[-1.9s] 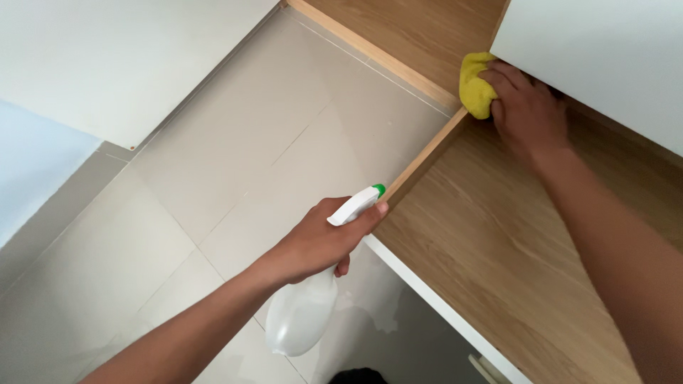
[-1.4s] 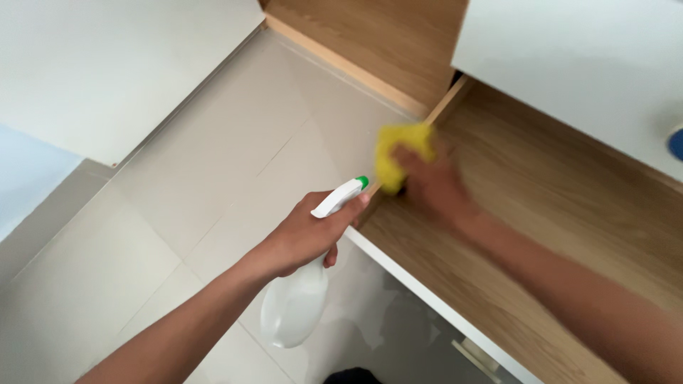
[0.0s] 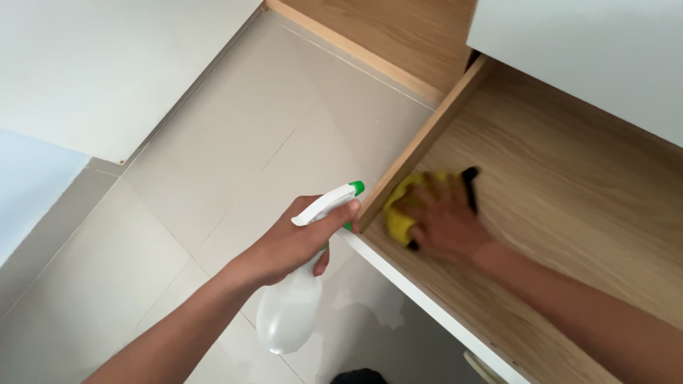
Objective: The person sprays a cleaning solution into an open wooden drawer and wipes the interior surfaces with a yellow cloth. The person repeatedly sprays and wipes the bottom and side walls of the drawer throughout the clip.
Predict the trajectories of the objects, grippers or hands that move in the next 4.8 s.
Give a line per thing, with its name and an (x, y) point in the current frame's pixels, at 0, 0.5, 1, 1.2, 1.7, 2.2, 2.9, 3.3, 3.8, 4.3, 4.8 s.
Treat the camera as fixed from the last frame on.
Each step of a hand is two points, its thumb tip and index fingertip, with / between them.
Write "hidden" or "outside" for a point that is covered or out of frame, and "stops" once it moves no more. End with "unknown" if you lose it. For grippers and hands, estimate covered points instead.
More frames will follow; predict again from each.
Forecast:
white spray bottle with green nozzle: (302, 275) (310, 280) (320, 273) (318, 275) (359, 257) (378, 268) (341, 241) (359, 189) (385, 160) (396, 180) (459, 186)
yellow cloth with black edging: (422, 203) (441, 185) (522, 105) (507, 113) (453, 247) (549, 181) (503, 259) (476, 278) (605, 179) (568, 290) (559, 364)
left hand: (357, 200)/(352, 236) (379, 214)/(374, 228) (386, 209)/(384, 212) (390, 210)/(388, 221) (400, 223)/(399, 212) (413, 253)/(413, 202) (415, 195)/(405, 221) (469, 177)/(419, 196) (452, 155)/(470, 172) (466, 197)/(432, 199) (554, 198)/(519, 205)
right hand: (413, 232)/(395, 208) (432, 206)/(421, 175) (500, 108)/(515, 78) (482, 136)/(495, 100) (443, 288)/(430, 242) (535, 195)/(549, 161) (486, 283)/(491, 236) (461, 291)/(467, 249) (579, 209)/(611, 167) (550, 309)/(569, 267) outside/(542, 343)

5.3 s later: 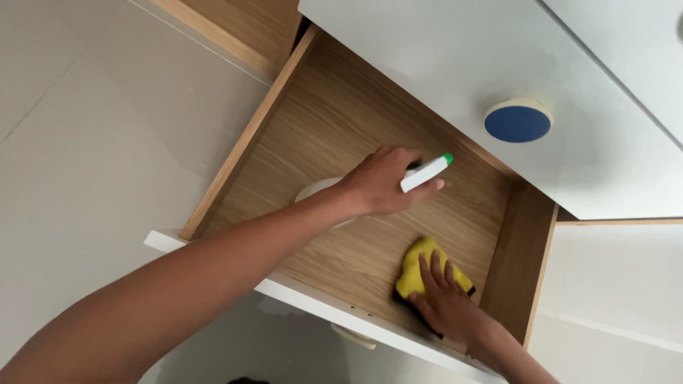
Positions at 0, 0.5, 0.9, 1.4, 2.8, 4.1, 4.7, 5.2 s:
white spray bottle with green nozzle: (368, 192) (375, 196) (373, 198) (379, 201) (380, 207) (405, 206) (412, 213) (440, 205)
yellow cloth with black edging: (429, 279) (465, 191) (445, 226) (441, 264) (443, 303) (451, 298) (458, 322) (542, 339)
left hand: (441, 187)/(413, 187) (447, 197)/(422, 191) (445, 200)/(425, 193) (446, 214)/(436, 206) (444, 219)/(433, 212) (454, 215)/(444, 212) (455, 210)/(443, 210) (471, 206)/(455, 196)
right hand: (414, 297)/(424, 258) (445, 203)/(454, 172) (430, 246)/(446, 205) (418, 272)/(442, 247) (427, 293)/(461, 283) (471, 277)/(459, 283) (462, 318)/(445, 299) (542, 349)/(534, 330)

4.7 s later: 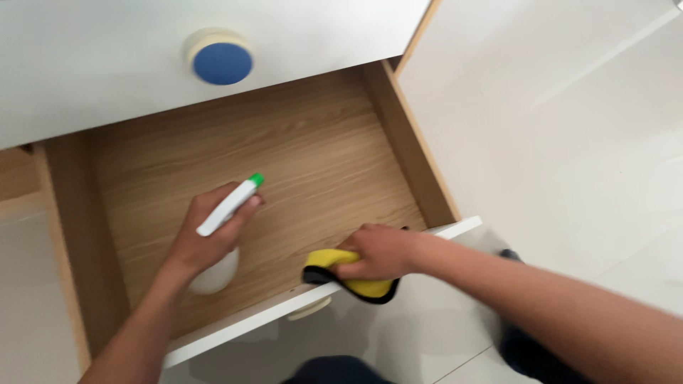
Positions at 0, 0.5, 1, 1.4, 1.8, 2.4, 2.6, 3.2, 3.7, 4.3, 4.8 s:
white spray bottle with green nozzle: (222, 235) (261, 200) (288, 215) (315, 230) (346, 247) (359, 216) (376, 209) (467, 186) (476, 199) (471, 184) (464, 189)
yellow cloth with black edging: (352, 273) (456, 218) (404, 216) (380, 235) (410, 247) (451, 190) (442, 159) (434, 83) (453, 84) (442, 114) (451, 170)
left hand: (254, 202)/(258, 205) (296, 175)/(288, 176) (354, 161)/(340, 154) (366, 202)/(348, 195) (377, 235)/(355, 226) (388, 198)/(358, 191) (400, 188)/(366, 177) (472, 156)/(455, 167) (484, 165)/(462, 178) (487, 152)/(467, 163) (480, 149)/(464, 165)
right hand: (339, 272)/(339, 260) (453, 229)/(449, 214) (411, 255)/(398, 248) (388, 267)/(380, 265) (419, 259)/(405, 244) (461, 202)/(441, 183) (451, 177)/(426, 150) (436, 104)/(424, 73) (456, 93)/(444, 61) (454, 135)/(428, 112) (446, 183)/(440, 167)

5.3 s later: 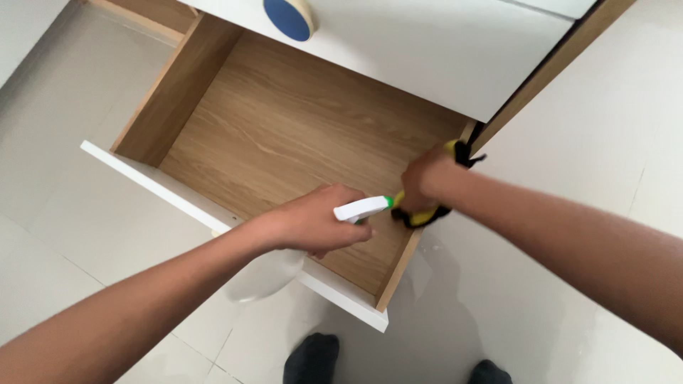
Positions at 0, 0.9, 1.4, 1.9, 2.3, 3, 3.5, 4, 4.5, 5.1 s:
white spray bottle with green nozzle: (304, 243) (299, 247) (307, 243) (312, 243) (308, 237) (319, 239) (328, 234) (341, 242) (333, 229) (314, 217)
yellow cloth with black edging: (432, 192) (427, 175) (402, 244) (430, 168) (410, 226) (462, 226) (428, 230) (409, 311) (429, 244) (451, 189)
left hand: (368, 232)/(362, 233) (370, 234)/(354, 235) (374, 224)/(361, 225) (373, 224)/(361, 227) (373, 216)/(360, 219) (388, 223)/(375, 226) (397, 225)/(384, 227) (414, 241)/(397, 242) (402, 219)/(384, 218) (379, 195)/(365, 198)
right hand: (406, 204)/(425, 196) (419, 171)/(438, 166) (384, 270)/(393, 245) (422, 167)/(439, 157) (388, 240)/(401, 224) (490, 205)/(468, 223) (438, 209)/(425, 207) (414, 285)/(397, 291) (444, 216)/(421, 223) (450, 216)/(433, 169)

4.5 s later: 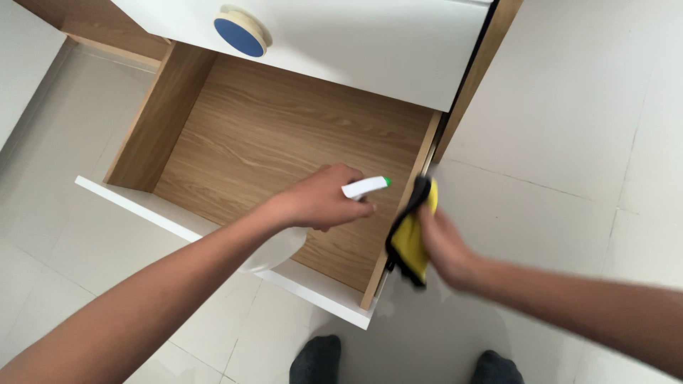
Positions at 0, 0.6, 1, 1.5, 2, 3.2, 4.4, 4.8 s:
white spray bottle with green nozzle: (307, 224) (284, 214) (278, 213) (220, 255) (174, 262) (137, 220) (103, 228) (116, 232)
yellow cloth with black edging: (412, 231) (426, 175) (394, 266) (409, 159) (353, 277) (265, 181) (227, 181) (267, 111)
left hand: (372, 209)/(357, 209) (342, 187)/(332, 191) (337, 188)/(327, 190) (265, 211)/(262, 208) (204, 187)/(201, 210) (145, 169)/(141, 171) (107, 175)/(113, 188) (115, 175)/(130, 199)
right hand: (423, 203)/(404, 211) (430, 202)/(406, 158) (416, 288)/(368, 266) (403, 156)/(414, 150) (336, 297)/(339, 278) (260, 203)/(246, 178) (224, 194)/(215, 176) (256, 125)/(254, 100)

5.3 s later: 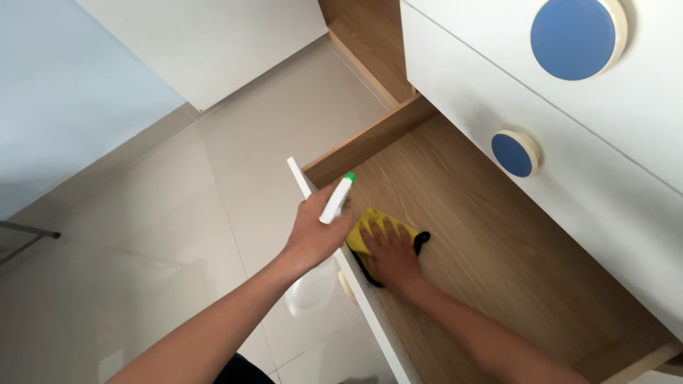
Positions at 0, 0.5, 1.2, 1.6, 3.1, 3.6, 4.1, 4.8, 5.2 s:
white spray bottle with green nozzle: (320, 251) (339, 255) (324, 268) (294, 286) (295, 254) (292, 239) (300, 232) (291, 241) (289, 239)
yellow cloth with black edging: (382, 241) (455, 179) (445, 165) (432, 169) (442, 166) (409, 162) (409, 193) (356, 184) (406, 142)
left hand: (348, 212)/(347, 208) (376, 236)/(361, 201) (366, 235)/(364, 218) (339, 258)/(339, 251) (312, 236)/(319, 226) (313, 220)/(315, 214) (336, 208)/(328, 206) (327, 221)/(318, 204) (325, 229)/(322, 209)
right hand: (369, 258)/(363, 228) (441, 183)/(447, 160) (437, 164)/(443, 140) (410, 177)/(418, 149) (421, 180)/(432, 148) (391, 173)/(397, 145) (391, 209)/(392, 179) (345, 199)/(336, 175) (400, 148)/(397, 129)

